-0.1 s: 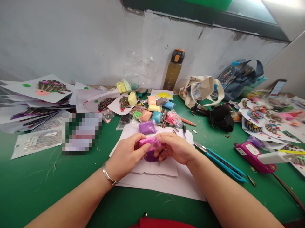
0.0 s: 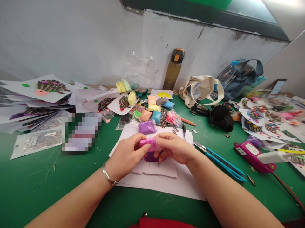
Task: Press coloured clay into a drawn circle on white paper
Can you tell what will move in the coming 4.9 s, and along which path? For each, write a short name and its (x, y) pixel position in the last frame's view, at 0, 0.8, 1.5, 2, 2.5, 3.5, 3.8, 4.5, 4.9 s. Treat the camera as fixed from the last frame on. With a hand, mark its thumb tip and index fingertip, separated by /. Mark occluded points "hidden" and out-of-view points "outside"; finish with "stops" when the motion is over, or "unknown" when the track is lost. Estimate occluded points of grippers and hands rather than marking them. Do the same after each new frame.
pink clay packet: (150, 144) (150, 145) (128, 123) (125, 124) (120, 124) stops
small piece of pink clay: hidden hidden (161, 135) (160, 134) (160, 134) (151, 143) (151, 142) (145, 139) (145, 138)
left hand: (151, 145)/(150, 146) (152, 144)/(150, 145) (132, 125)/(129, 120) (130, 126)/(123, 116) (131, 129)/(130, 121) (151, 141)/(154, 140) (152, 142)/(152, 135) (149, 139)/(146, 139) (149, 140)/(146, 139)
right hand: (155, 142)/(152, 145) (155, 146)/(154, 148) (162, 132)/(158, 132) (161, 131)/(163, 137) (160, 135)/(158, 132) (154, 143)/(149, 136) (155, 145)/(148, 131) (167, 139)/(162, 133) (166, 146)/(162, 142)

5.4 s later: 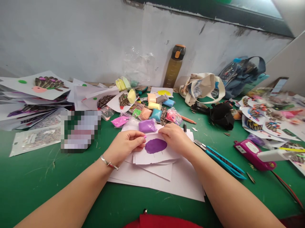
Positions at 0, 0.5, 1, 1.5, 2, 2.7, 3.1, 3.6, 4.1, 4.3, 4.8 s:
small piece of pink clay: (145, 137) (149, 141) (145, 146) (142, 151) stops
left hand: (149, 138)/(147, 137) (150, 137)/(150, 142) (139, 131)/(139, 137) (137, 151)/(140, 157) (139, 154)/(136, 163) (138, 153)/(138, 161) (138, 153)/(139, 161) (138, 153)/(140, 160) (138, 153)/(139, 161) stops
right hand: (164, 133)/(159, 135) (154, 143)/(145, 143) (150, 145)/(145, 148) (146, 148)/(142, 151) (153, 150)/(144, 151) (151, 156)/(143, 158) (153, 156)/(143, 155) (155, 155)/(144, 155) (156, 156)/(144, 156) (156, 157)/(144, 157) (155, 158)/(144, 159)

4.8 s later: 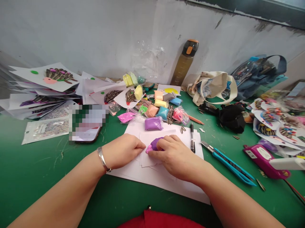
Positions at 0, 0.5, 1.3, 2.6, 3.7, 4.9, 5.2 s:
left hand: (144, 150)/(143, 159) (146, 149)/(150, 153) (147, 151)/(149, 153) (145, 149)/(147, 153) (146, 149)/(148, 153) (146, 149)/(145, 155) (146, 149)/(146, 155)
right hand: (161, 156)/(149, 156) (164, 152)/(151, 152) (163, 150)/(151, 148) (158, 155)/(150, 153) (162, 156)/(151, 157) (165, 151)/(151, 151) (165, 151)/(152, 153)

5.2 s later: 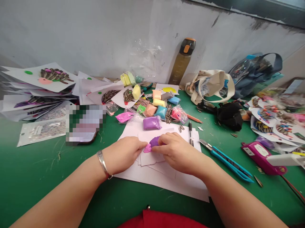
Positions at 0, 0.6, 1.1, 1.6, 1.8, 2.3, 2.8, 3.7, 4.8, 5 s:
left hand: (145, 149)/(144, 155) (145, 149)/(145, 155) (146, 149)/(145, 155) (146, 149)/(146, 153) (148, 151)/(148, 150) (147, 147)/(148, 139) (147, 146)/(148, 137) (150, 151)/(148, 130) stops
right hand: (164, 150)/(150, 152) (161, 150)/(149, 149) (162, 152)/(149, 151) (163, 151)/(150, 150) (171, 139)/(159, 134) (174, 131)/(167, 130) (182, 125)/(176, 125) (160, 131)/(156, 134) (151, 134)/(148, 138) (150, 134)/(146, 138)

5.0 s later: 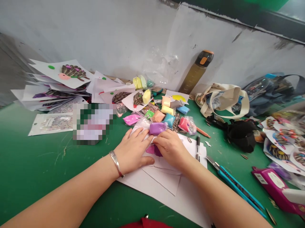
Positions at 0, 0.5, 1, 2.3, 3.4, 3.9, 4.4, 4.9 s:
right hand: (157, 143)/(152, 145) (154, 144)/(149, 148) (153, 145)/(147, 150) (159, 153)/(156, 156) (157, 149)/(154, 153) (153, 151)/(151, 154) stops

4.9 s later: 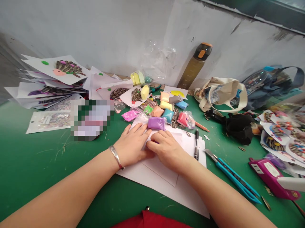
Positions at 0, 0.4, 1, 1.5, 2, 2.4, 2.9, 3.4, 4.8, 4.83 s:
right hand: (152, 146)/(152, 150) (155, 142)/(153, 147) (184, 137)/(179, 138) (165, 148)/(155, 142) (160, 149)/(150, 144) (159, 149)/(149, 145) (158, 149)/(148, 146) (155, 149)/(145, 149) (163, 150)/(153, 151) (163, 150)/(153, 150)

